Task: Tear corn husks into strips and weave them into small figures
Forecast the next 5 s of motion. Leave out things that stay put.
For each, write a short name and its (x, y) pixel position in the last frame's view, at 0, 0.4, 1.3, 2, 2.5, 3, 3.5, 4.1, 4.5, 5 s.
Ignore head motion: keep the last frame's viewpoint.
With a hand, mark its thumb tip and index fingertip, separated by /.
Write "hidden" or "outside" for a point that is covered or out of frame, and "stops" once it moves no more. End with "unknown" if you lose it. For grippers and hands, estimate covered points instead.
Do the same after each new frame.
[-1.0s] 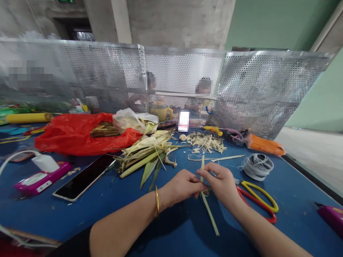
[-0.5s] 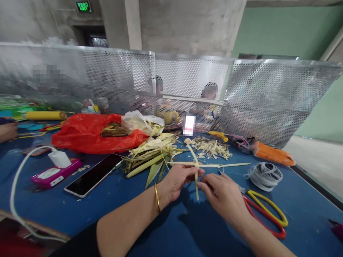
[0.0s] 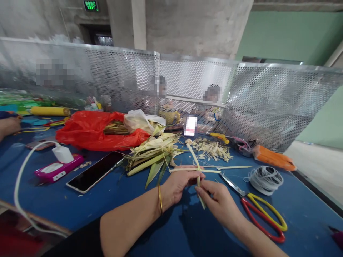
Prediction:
woven corn husk strip figure: (199, 171) (196, 171) (204, 168) (200, 173) (203, 173) (201, 173) (196, 170) (208, 190) (201, 185) (201, 175)
left hand: (205, 173)/(202, 171) (204, 168)/(200, 173) (205, 178)/(205, 169) (205, 172)/(206, 171) (206, 172)/(209, 175) (205, 171)/(207, 173) (199, 169)/(201, 171) (214, 190)/(213, 203) (205, 175)/(204, 194) (204, 172)/(206, 177)
right hand: (197, 187)/(206, 202) (204, 177)/(206, 188) (213, 171)/(210, 175) (217, 170)/(212, 163) (208, 177)/(202, 178) (203, 177)/(200, 181) (202, 181)/(205, 193) (211, 172)/(209, 176) (211, 177)/(209, 179) (205, 180)/(202, 183)

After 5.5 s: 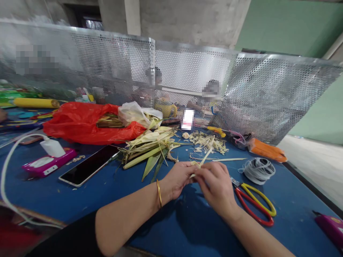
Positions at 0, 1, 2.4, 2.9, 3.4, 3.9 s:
woven corn husk strip figure: (198, 168) (195, 165) (194, 160) (199, 165) (198, 167) (201, 174)
left hand: (206, 169)/(204, 171) (202, 166)/(198, 167) (199, 161)/(197, 164) (200, 166)/(195, 163) (200, 168)/(197, 167) (200, 175)/(201, 177)
right hand: (199, 174)/(195, 176) (203, 172)/(194, 172) (200, 165)/(199, 175) (203, 166)/(201, 167) (202, 169)/(204, 176) (202, 169)/(201, 168)

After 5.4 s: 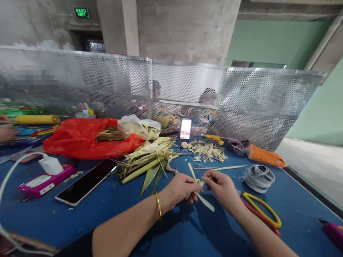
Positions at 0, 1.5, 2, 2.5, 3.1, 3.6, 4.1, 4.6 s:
woven corn husk strip figure: (198, 185) (201, 179) (196, 181) (194, 178) (200, 182) (202, 186) (203, 195) (202, 188)
left hand: (202, 187)/(202, 194) (204, 185)/(202, 184) (201, 178)/(199, 184) (199, 171)/(197, 180) (205, 181)/(199, 189) (206, 188)/(204, 195) (205, 194)/(203, 207) (207, 182)/(206, 194)
right hand: (204, 175)/(205, 182) (204, 172)/(207, 179) (203, 176)/(206, 187) (203, 175)/(205, 183) (204, 171)/(206, 183) (207, 170)/(210, 181) (197, 182)/(199, 189) (207, 170)/(207, 164)

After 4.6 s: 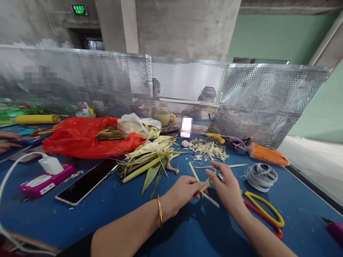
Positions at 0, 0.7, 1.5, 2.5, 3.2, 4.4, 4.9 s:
woven corn husk strip figure: (203, 188) (200, 181) (195, 173) (194, 173) (202, 183) (202, 190) (203, 186)
left hand: (208, 182)/(208, 194) (202, 178)/(200, 189) (204, 174)/(201, 179) (202, 172)/(195, 180) (207, 183)/(206, 192) (208, 184)/(207, 198) (210, 183)/(206, 195)
right hand: (208, 169)/(209, 163) (209, 166)/(208, 171) (194, 183)/(201, 194) (201, 180)/(206, 191) (204, 173)/(207, 185) (205, 173)/(205, 175) (202, 174)/(204, 184)

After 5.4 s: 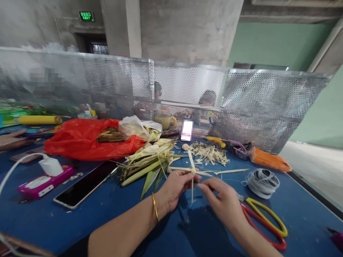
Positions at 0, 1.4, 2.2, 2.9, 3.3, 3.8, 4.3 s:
woven corn husk strip figure: (193, 172) (198, 181) (198, 176) (204, 186) (198, 179) (199, 182) (200, 182)
left hand: (200, 174)/(199, 173) (205, 180)/(203, 183) (205, 186)/(205, 177) (208, 187)/(209, 184) (200, 178)/(202, 179) (203, 180)/(206, 184) (203, 180)/(207, 183)
right hand: (200, 185)/(201, 193) (205, 177)/(206, 182) (207, 174)/(203, 177) (206, 176)/(207, 182) (202, 183)/(195, 183) (203, 182)/(201, 191) (203, 180)/(199, 185)

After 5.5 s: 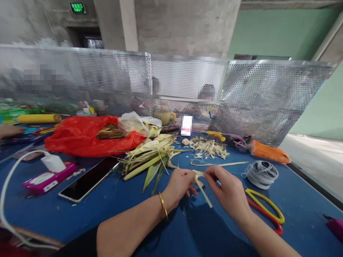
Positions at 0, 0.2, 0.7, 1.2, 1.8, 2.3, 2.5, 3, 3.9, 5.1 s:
woven corn husk strip figure: (197, 176) (197, 175) (195, 174) (199, 172) (195, 172) (199, 175) (199, 174) (191, 168) (202, 177) (199, 175)
left hand: (198, 175)/(201, 182) (199, 170)/(202, 179) (200, 169)/(202, 176) (204, 176)/(203, 176) (204, 175)/(200, 178) (206, 177)/(206, 175) (208, 180)/(206, 178) (196, 171)/(193, 170) (209, 182)/(207, 182) (200, 177)/(197, 174)
right hand: (207, 175)/(206, 179) (203, 177)/(203, 181) (201, 181)/(199, 185) (204, 178)/(202, 180) (194, 190)/(190, 191) (205, 173)/(205, 179) (202, 172)/(204, 181) (204, 180)/(190, 177) (206, 171)/(207, 178) (202, 174)/(204, 177)

